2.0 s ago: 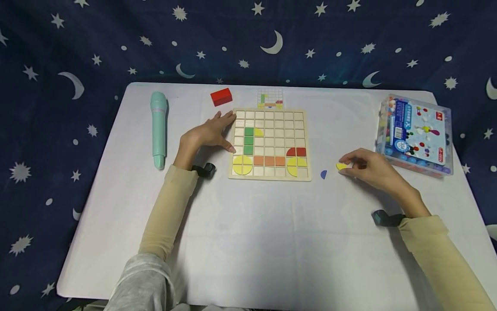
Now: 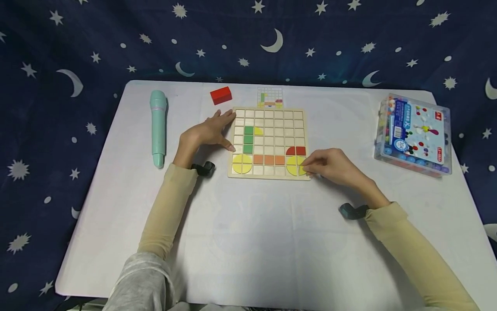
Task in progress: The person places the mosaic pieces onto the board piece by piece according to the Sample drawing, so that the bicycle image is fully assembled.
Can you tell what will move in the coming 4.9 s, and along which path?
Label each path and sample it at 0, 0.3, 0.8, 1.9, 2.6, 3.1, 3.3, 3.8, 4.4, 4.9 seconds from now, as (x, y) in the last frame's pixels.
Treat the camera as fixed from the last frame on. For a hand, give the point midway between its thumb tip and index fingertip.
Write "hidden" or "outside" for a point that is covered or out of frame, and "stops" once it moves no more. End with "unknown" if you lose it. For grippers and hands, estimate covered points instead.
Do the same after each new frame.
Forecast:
blue semicircle mosaic piece: (323, 174) (323, 174) (323, 174) (323, 174) (324, 172) (323, 168) (321, 163) (303, 156) (281, 163) (270, 168)
right hand: (306, 169) (304, 169) (304, 169) (326, 168) (328, 175) (323, 171) (320, 167) (304, 159) (284, 164) (272, 170)

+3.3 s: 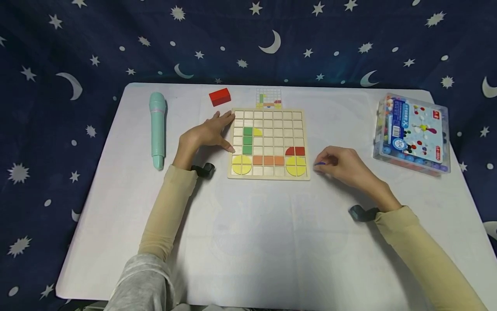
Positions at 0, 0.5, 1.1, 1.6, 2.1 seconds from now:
blue semicircle mosaic piece: (320, 163) (302, 156) (280, 163) (269, 168) (268, 169)
right hand: (319, 167) (303, 159) (283, 164) (271, 170) (272, 169)

